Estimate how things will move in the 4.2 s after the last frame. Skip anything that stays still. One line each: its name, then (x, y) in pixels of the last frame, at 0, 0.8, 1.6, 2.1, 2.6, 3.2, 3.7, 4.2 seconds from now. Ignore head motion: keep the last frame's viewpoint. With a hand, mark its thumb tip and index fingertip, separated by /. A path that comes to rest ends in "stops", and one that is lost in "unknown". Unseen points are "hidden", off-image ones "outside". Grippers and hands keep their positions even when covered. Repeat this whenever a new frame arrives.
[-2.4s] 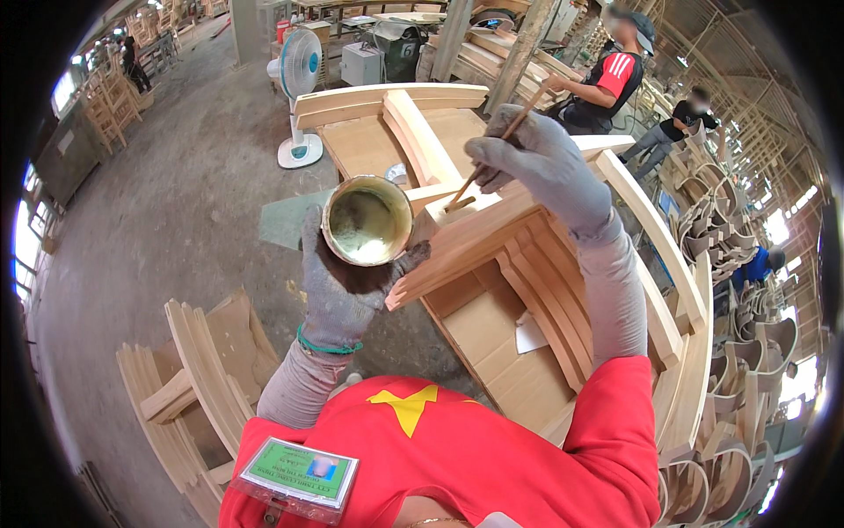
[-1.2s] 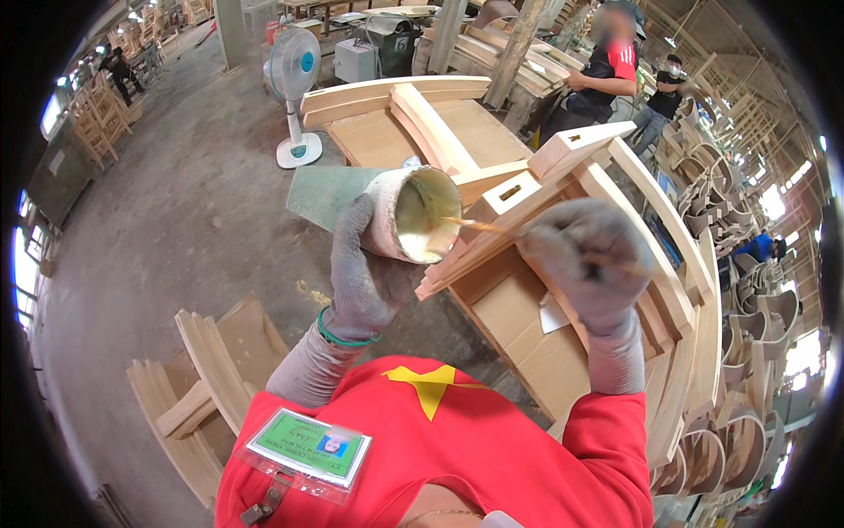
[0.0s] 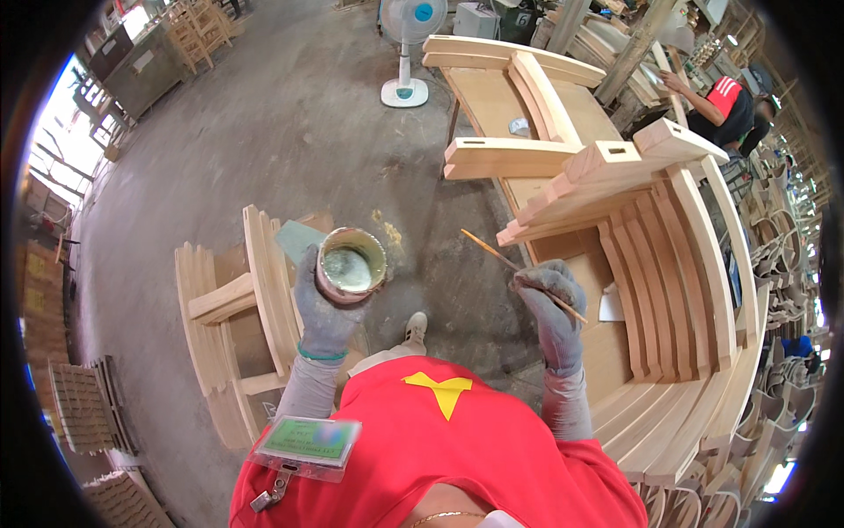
round glue cup: (351, 265) (344, 243) (282, 81) (286, 18) (278, 6) outside outside outside
thin glue applicator stick: (524, 275) (425, 222) (294, 58) (264, 24) (259, 11) outside outside outside
flat gray-green scraper sheet: (299, 242) (320, 203) (266, 70) (269, 16) (267, 4) outside outside outside
small dark scrap: hidden hidden hidden (295, 25) outside outside outside outside
left hand: (309, 254)/(340, 237) (319, 215)/(358, 217) (292, 87)/(276, 74) (293, 19)/(284, 14) (284, 7)/(276, 4) outside outside outside
right hand: (522, 291)/(522, 281) (429, 229)/(424, 219) (293, 65)/(296, 71) (297, 17)/(294, 20) outside outside outside outside

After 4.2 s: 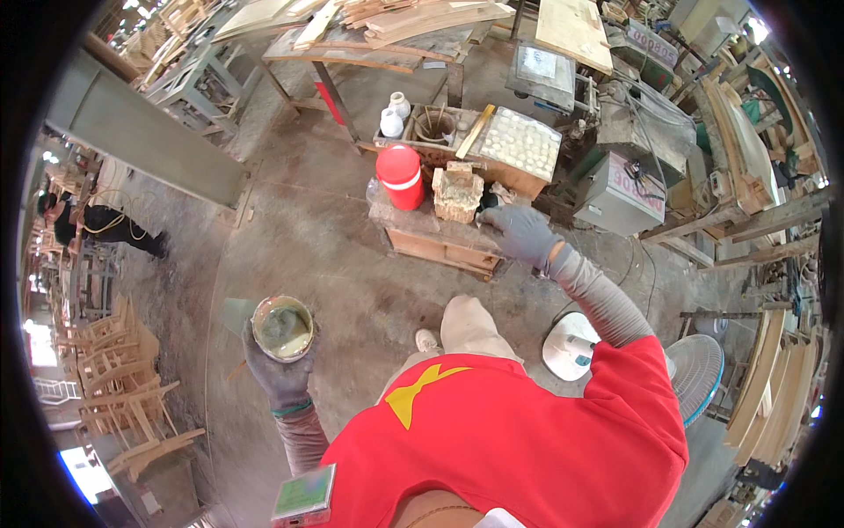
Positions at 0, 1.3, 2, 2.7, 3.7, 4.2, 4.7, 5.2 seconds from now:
round glue cup: (282, 329) (362, 113) (356, 73) (380, 81) (395, 40) (386, 22) (380, 12) (361, 6)
thin glue applicator stick: (241, 367) (299, 113) (286, 55) hidden outside outside outside outside
flat gray-green scraper sheet: (239, 315) (330, 85) (328, 30) (390, 31) outside outside outside outside
flat wooden stirring stick: (475, 132) (508, 88) (410, 102) (415, 101) (402, 102) (399, 94) (401, 85) (412, 87)
left hand: (261, 329)/(274, 304) (375, 128)/(352, 96) (341, 60)/(362, 46) (388, 61)/(414, 55) (390, 54)/outside (389, 20)/outside outside outside
right hand: (490, 229)/(486, 221) (501, 87)/(496, 76) (403, 110)/(384, 87) (376, 79)/(371, 63) (387, 95)/(376, 73) (397, 88)/(383, 62) (405, 74)/(377, 48) (394, 102)/(380, 59)

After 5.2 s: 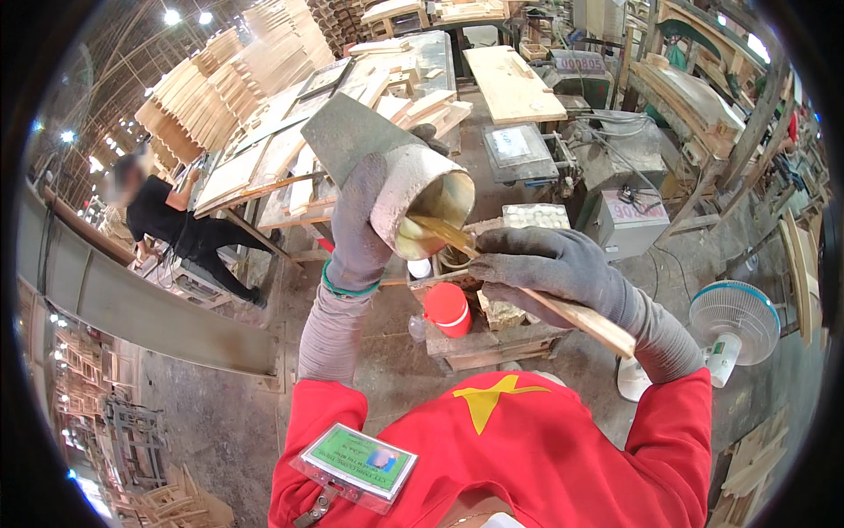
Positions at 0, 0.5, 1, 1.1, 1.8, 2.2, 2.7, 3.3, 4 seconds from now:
round glue cup: (423, 202) (425, 191) (410, 209) (409, 208) (382, 224) (395, 228) (386, 232) (469, 280) hidden
thin glue applicator stick: (293, 181) (283, 168) (261, 216) (260, 222) (279, 237) (290, 245) (311, 275) (377, 332) (736, 508)
flat gray-green scraper sheet: (352, 136) (357, 119) (310, 176) (309, 180) (324, 151) (320, 186) (325, 213) (612, 413) hidden
flat wooden stirring stick: (522, 282) (553, 270) (558, 251) (534, 282) (512, 277) (497, 265) (470, 325) (532, 390) hidden
left hand: (388, 184)/(411, 151) (380, 161)/(418, 134) (368, 197)/(377, 143) (348, 201)/(383, 143) (368, 214)/(373, 173) (409, 226)/(368, 192) (337, 232)/(356, 209) (432, 300)/(433, 266) unknown
right hand: (499, 293)/(485, 266) (526, 258)/(483, 243) (490, 270)/(488, 239) (478, 289)/(462, 263) (500, 275)/(469, 259) (480, 287)/(472, 256) (478, 348)/(459, 331) (516, 394)/(522, 371) unknown

